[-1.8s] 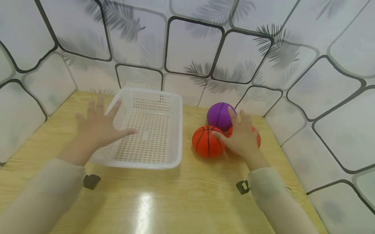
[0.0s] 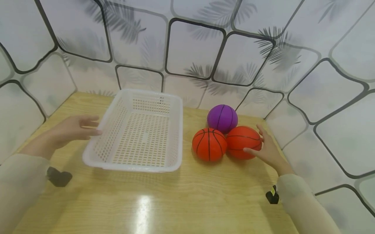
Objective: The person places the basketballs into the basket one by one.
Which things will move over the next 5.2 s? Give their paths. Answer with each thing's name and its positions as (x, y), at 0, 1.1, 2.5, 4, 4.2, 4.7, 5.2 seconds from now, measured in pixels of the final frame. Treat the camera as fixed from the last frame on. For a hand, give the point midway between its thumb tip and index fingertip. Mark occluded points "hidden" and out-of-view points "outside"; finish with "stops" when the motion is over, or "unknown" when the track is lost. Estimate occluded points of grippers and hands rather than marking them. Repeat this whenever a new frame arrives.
orange mini basketball: (244, 143) (244, 143) (233, 110) (158, 92) (153, 94) (145, 100) (143, 108)
right hand: (251, 136) (248, 140) (243, 109) (164, 89) (159, 90) (151, 95) (147, 102)

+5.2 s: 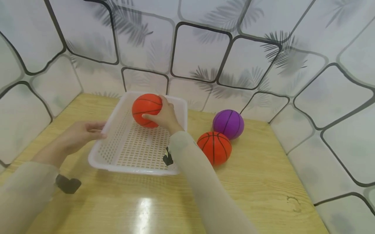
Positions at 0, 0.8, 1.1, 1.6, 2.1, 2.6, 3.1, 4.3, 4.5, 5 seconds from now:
right hand: (152, 105) (149, 108) (150, 106) (155, 101) (164, 98) (179, 101) (205, 101) (234, 119) (232, 121) (233, 123)

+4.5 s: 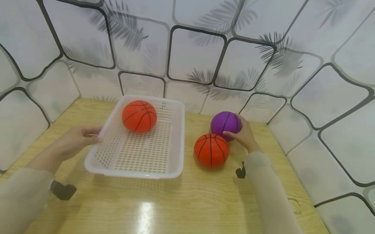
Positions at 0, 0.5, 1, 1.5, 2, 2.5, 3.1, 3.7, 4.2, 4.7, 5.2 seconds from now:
purple mini basketball: (226, 126) (227, 126) (228, 121) (228, 111) (215, 105) (195, 106) (164, 115) (138, 131) (130, 143) (128, 149) (125, 150)
right hand: (230, 123) (231, 125) (233, 120) (234, 111) (222, 105) (204, 105) (172, 113) (146, 127) (137, 138) (133, 144) (131, 146)

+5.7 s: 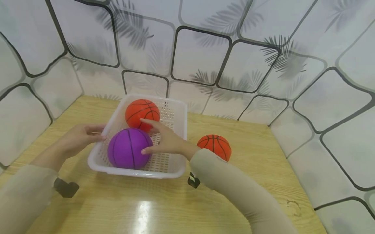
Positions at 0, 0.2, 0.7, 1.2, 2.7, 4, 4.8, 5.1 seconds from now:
orange mini basketball: (214, 151) (214, 151) (214, 151) (214, 151) (214, 151) (208, 121) (179, 118) (170, 120)
right hand: (141, 135) (150, 129) (177, 116) (203, 117) (219, 147) (214, 118) (182, 114) (172, 116)

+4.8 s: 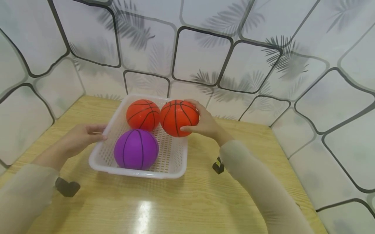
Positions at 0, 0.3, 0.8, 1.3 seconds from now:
orange mini basketball: (179, 118) (171, 120) (165, 121) (164, 124)
right hand: (183, 114) (173, 116) (167, 118) (167, 122)

